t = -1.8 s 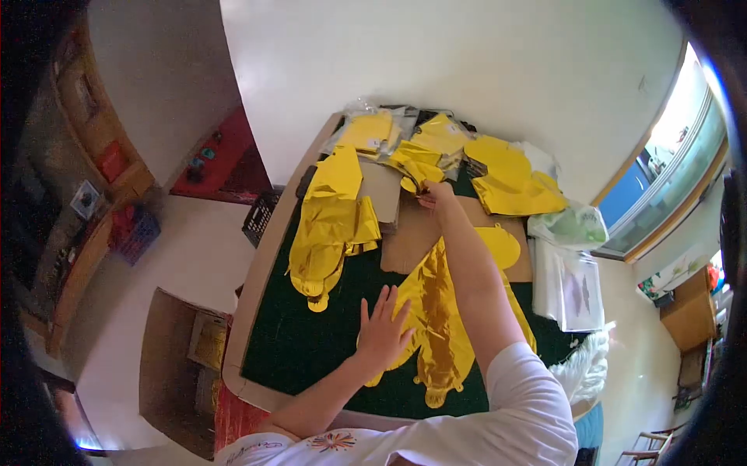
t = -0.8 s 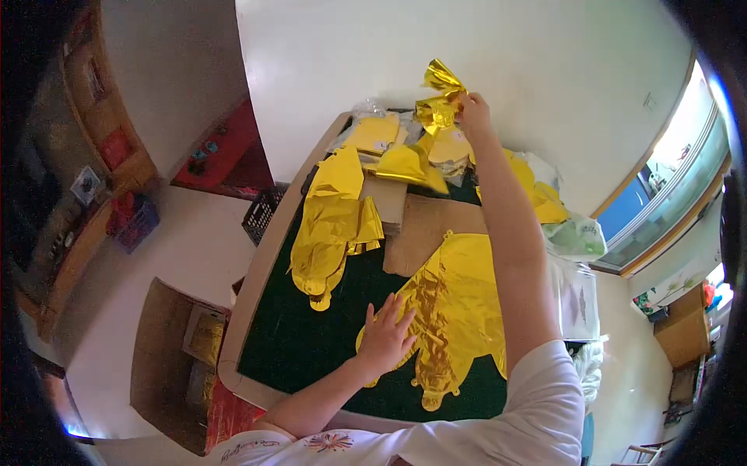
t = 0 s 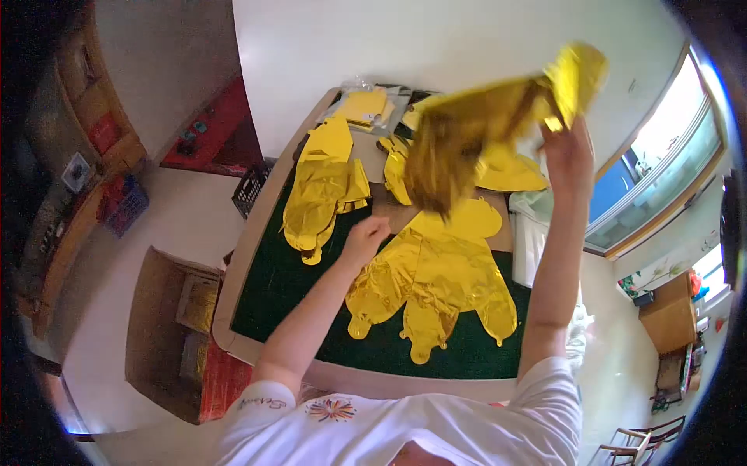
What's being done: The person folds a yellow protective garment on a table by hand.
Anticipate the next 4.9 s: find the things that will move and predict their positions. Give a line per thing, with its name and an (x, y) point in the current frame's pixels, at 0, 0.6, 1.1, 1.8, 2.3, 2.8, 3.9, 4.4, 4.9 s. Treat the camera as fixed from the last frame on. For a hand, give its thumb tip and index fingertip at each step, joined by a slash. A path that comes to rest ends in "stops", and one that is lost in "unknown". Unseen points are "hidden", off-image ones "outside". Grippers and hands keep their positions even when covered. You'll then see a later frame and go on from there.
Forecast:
gold foil balloon: (496, 122) (549, 262) (507, 248) (487, 247) (483, 218) (518, 247) (504, 253) (563, 265) (572, 281)
folded gold foil balloon bundle: (397, 169) (422, 153) (464, 158) stops
left hand: (392, 229)/(389, 218) (408, 127)/(395, 119) (476, 244)/(476, 238) (467, 238)/(464, 233) (455, 230)/(453, 207) (479, 242)/(468, 199) (470, 234)/(464, 239) (334, 60)/(337, 67) (382, 113)/(382, 114)
right hand: (579, 119)/(563, 99) (602, 265)/(593, 236) (579, 253)/(533, 218) (536, 248)/(564, 219) (501, 267)/(506, 245) (527, 258)/(542, 243) (533, 244)/(528, 234) (599, 260)/(596, 250) (605, 286)/(609, 269)

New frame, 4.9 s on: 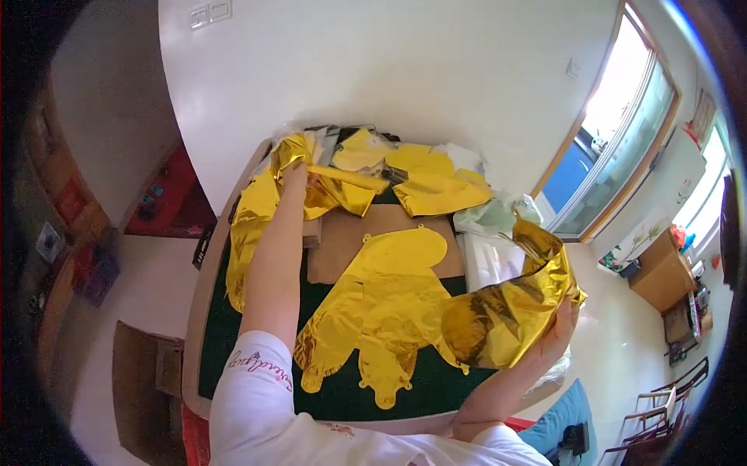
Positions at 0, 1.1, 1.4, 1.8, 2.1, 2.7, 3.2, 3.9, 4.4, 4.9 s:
gold foil balloon: (523, 301) (484, 315) (487, 320) (492, 318) (485, 315) (492, 315) (416, 311) (418, 321) (419, 316) (424, 318)
left hand: (305, 160)/(306, 161) (473, 284)/(464, 303) (482, 306)/(457, 308) (475, 306)/(471, 303) (469, 312)/(477, 297) (444, 368)/(441, 345) (391, 367)/(382, 359) (401, 369)/(394, 359) (385, 353)/(373, 346) (388, 356)/(369, 349)
right hand: (563, 298)/(567, 276) (531, 289)/(533, 270) (533, 290)/(532, 270) (539, 291)/(531, 261) (532, 286)/(528, 261) (541, 288)/(542, 270) (447, 275)/(450, 259) (450, 274)/(446, 266) (462, 271)/(460, 264) (463, 275)/(460, 264)

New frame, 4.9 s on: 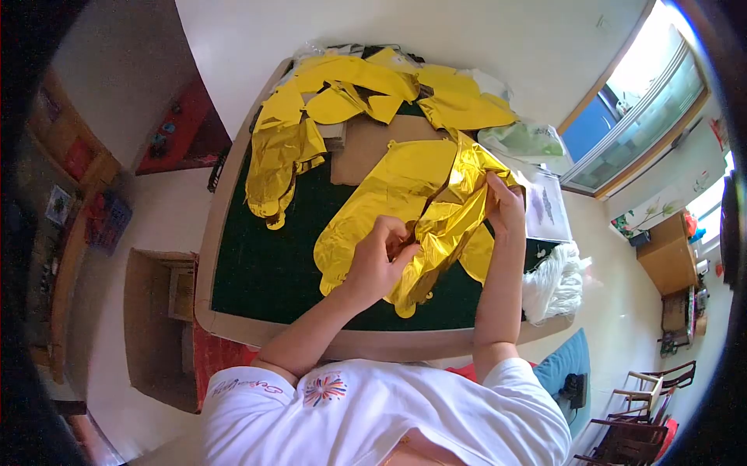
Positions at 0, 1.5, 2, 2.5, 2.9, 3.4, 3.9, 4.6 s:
gold foil balloon: (453, 212) (455, 209) (447, 199) (445, 197) (452, 194) (492, 229) (478, 223) (459, 224)
gold foil balloon: hidden hidden hidden hidden (384, 83) (359, 73) (363, 83) (373, 95)
left hand: (417, 247)/(398, 237) (434, 219)/(417, 217) (418, 171)/(412, 168) (395, 148)/(407, 156) (325, 47)/(339, 49) (313, 25)/(321, 24) (332, 62)/(334, 65) (425, 215)/(434, 203)
right hand: (491, 177)/(488, 166) (484, 178)/(485, 165) (489, 176)/(490, 164) (487, 180)/(488, 165) (500, 182)/(499, 159) (527, 186)/(529, 165) (512, 190)/(515, 172) (502, 183)/(501, 161)

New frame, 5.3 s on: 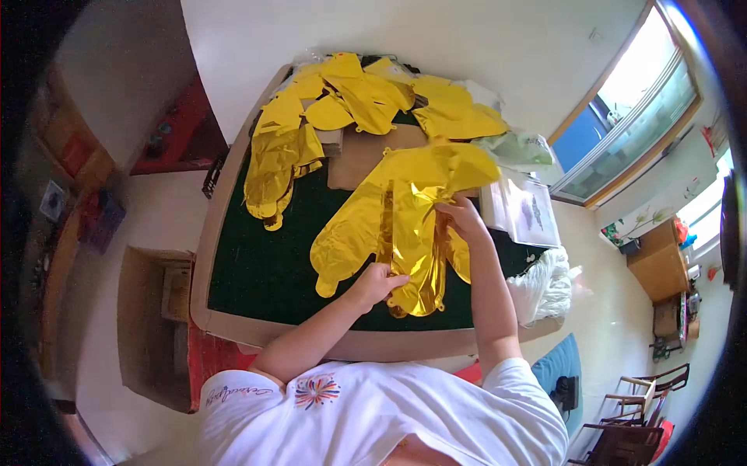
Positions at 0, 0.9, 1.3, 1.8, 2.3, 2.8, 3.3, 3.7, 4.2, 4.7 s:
gold foil balloon: (420, 221) (409, 227) (400, 229) (400, 229) (400, 229) (400, 229) (400, 229) (400, 229) (400, 229) (406, 226)
left hand: (410, 279)/(409, 281) (369, 235)/(373, 216) (364, 242)/(367, 223) (375, 220)/(374, 206) (375, 222)/(375, 209) (368, 218)/(366, 211) (366, 211)/(364, 205) (369, 220)/(368, 216) (369, 220)/(365, 209) (374, 227)/(372, 215)
right hand: (437, 202)/(434, 195) (442, 246)/(443, 227) (439, 252)/(441, 232) (411, 230)/(414, 208) (407, 225)/(408, 205) (420, 237)/(420, 213) (443, 218)/(440, 214) (435, 221)/(431, 214) (449, 216)/(447, 206) (459, 204)/(453, 194)

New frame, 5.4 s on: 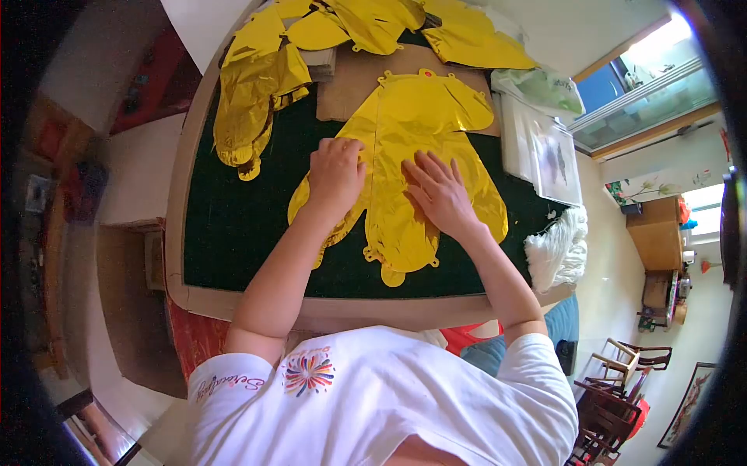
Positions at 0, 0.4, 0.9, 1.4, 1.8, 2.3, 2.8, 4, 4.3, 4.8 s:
flat gold foil balloon: (356, 137) (356, 137) (356, 137) (356, 137) (356, 137) (356, 137) (356, 137) (351, 167) (399, 185) (396, 181)
left hand: (362, 163)/(359, 146) (363, 163)/(360, 149) (363, 166)/(359, 155) (373, 174)/(364, 176) (379, 151)/(371, 170) (389, 167)/(377, 180) (382, 162)/(370, 175) (339, 165)/(321, 164) (363, 127)/(372, 118) (382, 131)/(385, 110)
right hand: (415, 188)/(410, 161) (413, 180)/(408, 155) (413, 176)/(408, 151) (462, 164)/(459, 169) (455, 172)/(453, 184) (453, 170)/(449, 183) (457, 167)/(455, 173) (396, 127)/(398, 106) stops

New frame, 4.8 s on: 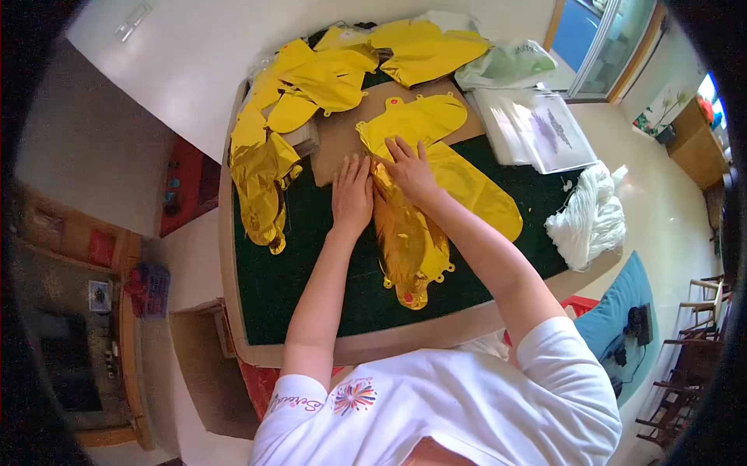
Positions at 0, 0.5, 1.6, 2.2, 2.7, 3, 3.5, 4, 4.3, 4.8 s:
left hand: (368, 178)/(365, 159) (367, 145)/(346, 154) (376, 183)/(367, 162) (390, 215)/(386, 192) (388, 213)/(385, 190) (368, 170)/(363, 153) (377, 174)/(369, 156) stops
right hand: (384, 170)/(376, 155) (385, 169)/(371, 155) (384, 172)/(375, 148) (386, 168)/(377, 147) (381, 153)/(374, 137) (383, 155)/(376, 140) (384, 155)/(377, 138) (402, 232)/(389, 212) (402, 233)/(388, 212) (410, 256)/(382, 247)

